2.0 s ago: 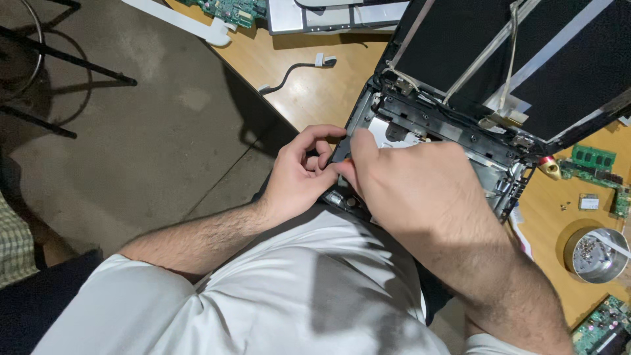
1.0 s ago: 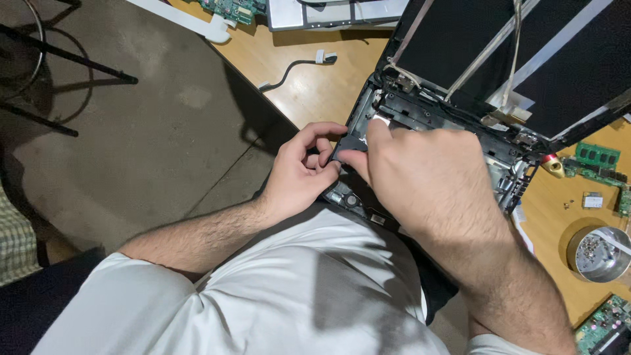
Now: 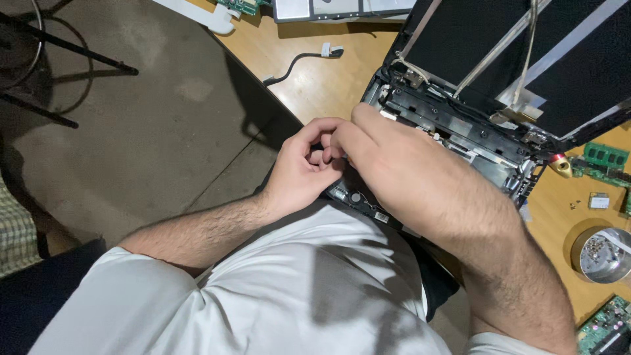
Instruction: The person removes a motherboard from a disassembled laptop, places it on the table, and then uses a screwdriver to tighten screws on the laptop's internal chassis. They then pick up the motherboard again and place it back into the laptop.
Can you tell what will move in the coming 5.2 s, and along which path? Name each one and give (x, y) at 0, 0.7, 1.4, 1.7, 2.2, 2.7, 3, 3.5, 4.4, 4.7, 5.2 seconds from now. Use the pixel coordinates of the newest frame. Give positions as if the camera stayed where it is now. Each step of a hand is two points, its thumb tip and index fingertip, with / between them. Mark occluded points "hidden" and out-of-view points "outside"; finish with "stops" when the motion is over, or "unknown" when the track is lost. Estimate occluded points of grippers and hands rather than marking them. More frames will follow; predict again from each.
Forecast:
right hand: (359, 173)/(340, 146) (350, 153)/(378, 140) (346, 156)/(396, 165) (340, 168)/(390, 164) (355, 177)/(373, 161) (348, 165)/(393, 168) (349, 162)/(395, 169) (352, 175)/(378, 173) (358, 165)/(389, 152) (357, 156)/(394, 163) (349, 170)/(382, 160)

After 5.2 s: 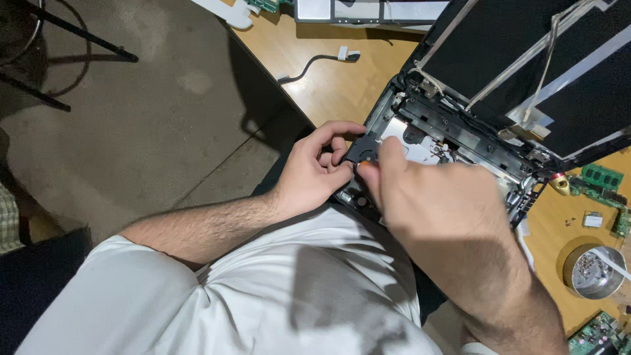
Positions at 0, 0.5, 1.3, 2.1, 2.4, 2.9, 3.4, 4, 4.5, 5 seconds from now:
orange-handled screwdriver: (366, 166) (369, 166) (373, 167) (382, 164) (369, 163) (371, 172) (372, 170) (373, 168) (361, 164) (463, 223)
right hand: (362, 173)/(396, 165) (369, 157)/(409, 168) (372, 170)/(398, 162) (360, 163)/(416, 183) (363, 165)/(409, 178) (373, 180)/(392, 165) (362, 164)/(404, 168) (370, 168)/(398, 165) (364, 164)/(387, 168) (352, 164)/(372, 163)

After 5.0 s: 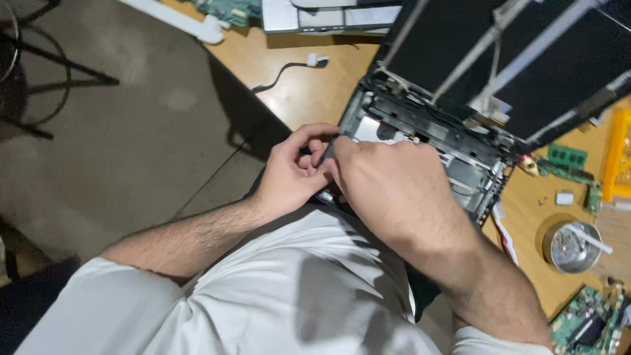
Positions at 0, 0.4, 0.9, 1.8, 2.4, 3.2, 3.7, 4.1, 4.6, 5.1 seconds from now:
orange-handled screwdriver: (438, 207) (527, 249) (501, 269) (504, 252) (466, 253) (489, 249) (494, 243) stops
green motherboard with curved fan cutout: (231, 10) (231, 10) (231, 10) (231, 10) (231, 10) (231, 10) (231, 10) (231, 10) outside outside
left hand: (335, 165)/(339, 134) (327, 163)/(335, 134) (352, 153)/(360, 142) (381, 185)/(390, 167) (382, 196)/(392, 179) (389, 186)/(392, 178) (330, 159)/(316, 160) (252, 42)/outside (254, 33)/outside (235, 56)/outside
right hand: (331, 161)/(351, 159) (528, 258)/(530, 242) (493, 268)/(504, 281) (503, 259)/(506, 255) (441, 276)/(437, 283) (478, 262)/(481, 257) (478, 266)/(501, 268) (419, 240)/(420, 240) (412, 257)/(430, 273) (434, 242)/(426, 251)

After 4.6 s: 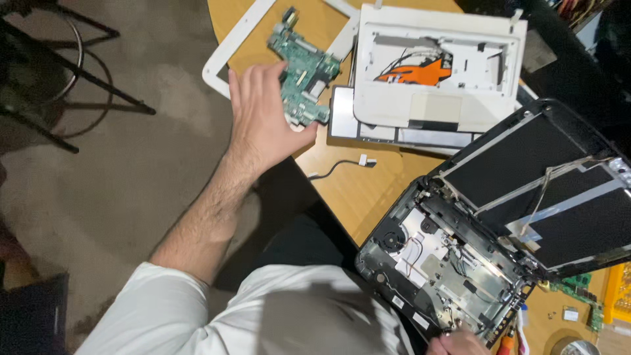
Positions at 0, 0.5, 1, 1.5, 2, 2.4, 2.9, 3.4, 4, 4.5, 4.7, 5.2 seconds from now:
green motherboard with curved fan cutout: (302, 71) (300, 102) (472, 278) (496, 325) outside (419, 323) (412, 318) (410, 304) (450, 274) (461, 275) (457, 273) (439, 277)
left hand: (315, 124)/(283, 65) (310, 158)/(263, 76) (419, 328)/(452, 259) outside/(482, 315) (412, 317)/(391, 317) (411, 292)/(397, 291) (402, 278)/(381, 281) (401, 260)/(387, 250) (436, 226)/(453, 231) (415, 246)/(475, 223) (405, 255)/(452, 218) (416, 246)/(415, 242)
right hand: (419, 342)/outside (454, 344)/(446, 353) (450, 345)/(503, 328) outside/(510, 351) outside/(453, 339) outside/(465, 353) (471, 342)/(466, 329) (458, 265)/(467, 267) (503, 301)/(476, 298) (470, 310)/(476, 285) (474, 314)/(481, 284) (454, 309)/(459, 281)

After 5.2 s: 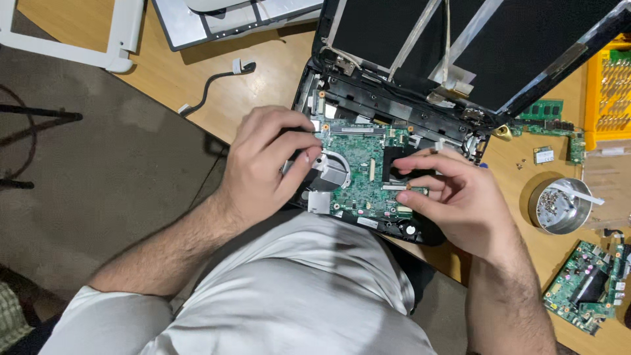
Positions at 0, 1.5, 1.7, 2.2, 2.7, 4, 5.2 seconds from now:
green motherboard with curved fan cutout: (363, 170) (345, 153) (347, 153) (343, 152) (345, 147) (353, 146) (343, 147)
left hand: (315, 145)/(314, 141) (308, 194)/(290, 154) (306, 194)/(295, 161) (296, 188)/(294, 163) (296, 187)/(293, 160) (301, 196)/(291, 154) (296, 161)/(286, 135)
right hand: (400, 198)/(399, 166) (394, 205)/(387, 172) (392, 204)/(396, 177) (388, 204)/(410, 175) (382, 205)/(404, 175) (394, 205)/(410, 173) (367, 206)/(386, 166)

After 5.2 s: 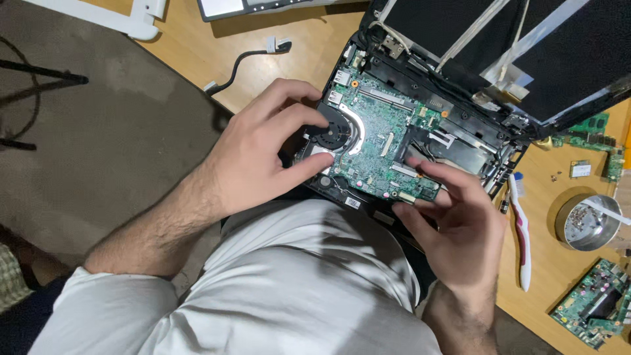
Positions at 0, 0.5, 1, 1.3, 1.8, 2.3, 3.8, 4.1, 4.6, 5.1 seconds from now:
green motherboard with curved fan cutout: (378, 141) (378, 141) (381, 138) (399, 134) (380, 141) (373, 140) (385, 154) (387, 155) (375, 159) (373, 156)
left hand: (330, 153)/(323, 124) (334, 186)/(323, 131) (330, 183)/(322, 129) (332, 181)/(321, 125) (326, 181)/(317, 113) (328, 176)/(319, 107) (306, 142)/(318, 128) (310, 163)/(322, 113) (306, 159)/(323, 109) (342, 162)/(321, 147)
right hand: (395, 206)/(423, 166) (394, 208)/(414, 179) (408, 204)/(439, 166) (448, 191)/(471, 156) (398, 200)/(428, 164) (382, 202)/(407, 170) (412, 212)/(430, 181) (418, 208)/(434, 176) (393, 216)/(414, 177) (387, 209)/(415, 175)

